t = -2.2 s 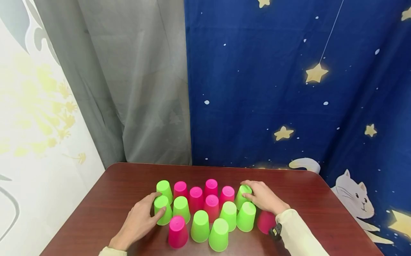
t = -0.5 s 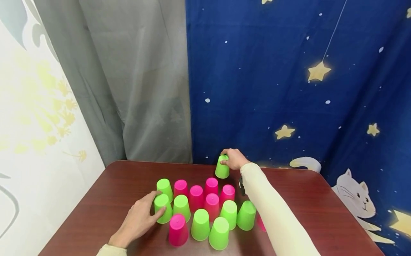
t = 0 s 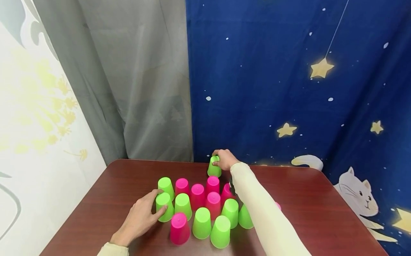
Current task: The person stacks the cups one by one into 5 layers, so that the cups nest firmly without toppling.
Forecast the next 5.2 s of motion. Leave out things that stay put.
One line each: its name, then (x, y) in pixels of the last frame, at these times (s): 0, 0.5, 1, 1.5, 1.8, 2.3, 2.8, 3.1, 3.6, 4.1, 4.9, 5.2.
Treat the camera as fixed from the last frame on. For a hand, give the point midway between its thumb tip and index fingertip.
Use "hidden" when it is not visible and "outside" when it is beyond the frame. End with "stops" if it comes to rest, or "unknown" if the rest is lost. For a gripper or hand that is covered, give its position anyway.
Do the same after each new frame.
green plastic cup: (164, 207) (165, 207) (164, 207) (163, 208) (156, 207) (147, 191) (155, 172) (169, 167) (181, 166) (189, 168) (196, 169) (198, 169)
green plastic cup: (245, 218) (245, 218) (245, 218) (245, 218) (245, 218) (245, 218) (245, 218) (245, 218) (250, 214) (249, 212) (252, 207) (254, 205)
left hand: (161, 201) (161, 201) (161, 201) (159, 202) (152, 200) (142, 184) (151, 166) (164, 161) (178, 159) (187, 162) (193, 164) (194, 163)
right hand: (209, 160) (206, 161) (210, 161) (214, 157) (224, 157) (237, 175) (242, 197) (243, 204) (247, 211) (246, 208) (250, 202) (251, 199)

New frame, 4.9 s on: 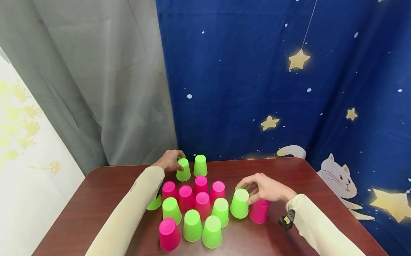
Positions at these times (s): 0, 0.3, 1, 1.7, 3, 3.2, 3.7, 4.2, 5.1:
green plastic cup: (240, 203) (241, 201) (239, 190) (224, 170) (215, 165) stops
green plastic cup: (155, 203) (155, 203) (155, 203) (155, 203) (150, 194) (150, 192) (152, 182) (163, 174) (170, 169)
left hand: (180, 165) (180, 164) (179, 162) (163, 171) (148, 189) (148, 188) (150, 178) (159, 169) (166, 164)
right hand: (238, 198) (239, 196) (238, 184) (222, 165) (213, 160) (213, 160) (218, 157) (227, 171) (256, 198)

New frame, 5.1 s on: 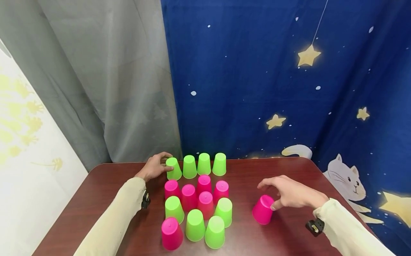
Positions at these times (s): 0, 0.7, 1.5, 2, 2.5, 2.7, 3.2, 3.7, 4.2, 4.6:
pink plastic cup: (263, 210) (263, 210) (261, 208) (255, 196) (240, 174) (239, 170) (236, 165) stops
pink plastic cup: (171, 234) (171, 234) (171, 234) (171, 234) (173, 233) (173, 233) (173, 235) (173, 235) (172, 243) (171, 230)
left hand: (169, 163) (169, 162) (157, 175) (154, 200) (168, 222) (170, 225) (170, 229) (169, 231) (169, 235) (167, 223)
right hand: (261, 200) (264, 204) (260, 201) (253, 189) (238, 167) (236, 163) (234, 159) (233, 158) (234, 159) (242, 157)

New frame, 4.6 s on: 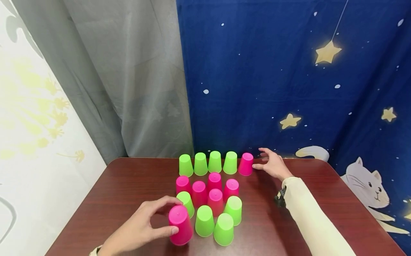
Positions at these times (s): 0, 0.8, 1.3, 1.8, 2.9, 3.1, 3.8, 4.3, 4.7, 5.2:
pink plastic cup: (180, 225) (184, 170) (186, 151) (193, 150) stops
green plastic cup: (234, 210) (234, 210) (234, 210) (233, 211) (235, 211) (237, 209) (237, 200) (235, 189) (230, 178) (216, 155)
left hand: (177, 218) (178, 163) (181, 143) (189, 142) (185, 143) (183, 146) (165, 180) (177, 204) (179, 202) (181, 202)
right hand: (253, 157) (240, 188) (232, 207) (229, 207) (230, 205) (233, 203) (234, 194) (233, 181) (225, 171) (212, 147)

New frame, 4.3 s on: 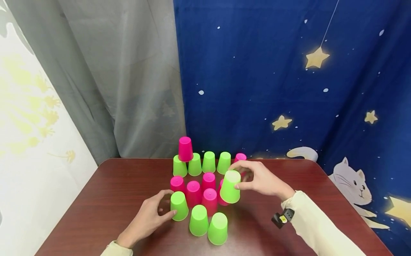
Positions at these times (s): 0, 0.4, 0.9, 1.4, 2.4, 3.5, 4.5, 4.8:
green plastic cup: (231, 186) (226, 176) (212, 153) (205, 147) (212, 153) stops
green plastic cup: (179, 206) (180, 207) (180, 207) (180, 207) (180, 207) (188, 175) (222, 141) (221, 144)
pink plastic cup: (221, 193) (221, 193) (221, 193) (221, 193) (221, 193) (230, 192) stops
left hand: (172, 204) (174, 202) (176, 201) (176, 201) (176, 201) (182, 168) (219, 135) (219, 138)
right hand: (228, 180) (220, 170) (207, 147) (199, 141) (203, 141) (222, 187) stops

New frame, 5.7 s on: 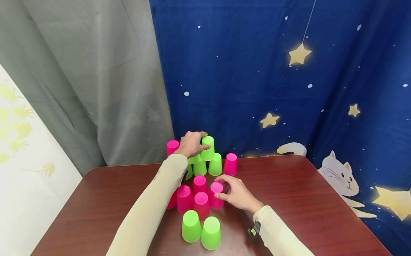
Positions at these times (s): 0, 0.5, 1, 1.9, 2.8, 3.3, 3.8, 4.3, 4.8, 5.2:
pink plastic cup: (216, 196) (217, 195) (218, 193) (227, 164) (225, 149) stops
pink plastic cup: (173, 201) (173, 201) (173, 201) (166, 198) (165, 197) (164, 197) (162, 197) (160, 184) (167, 163) (171, 147)
left hand: (205, 141) (202, 140) (188, 138) (163, 186) (164, 189) (164, 190) (162, 188) (160, 175) (168, 154) (173, 136)
right hand: (211, 190) (211, 191) (213, 186) (222, 157) (222, 142) (222, 142) (225, 142) (230, 149) (213, 190) (204, 217)

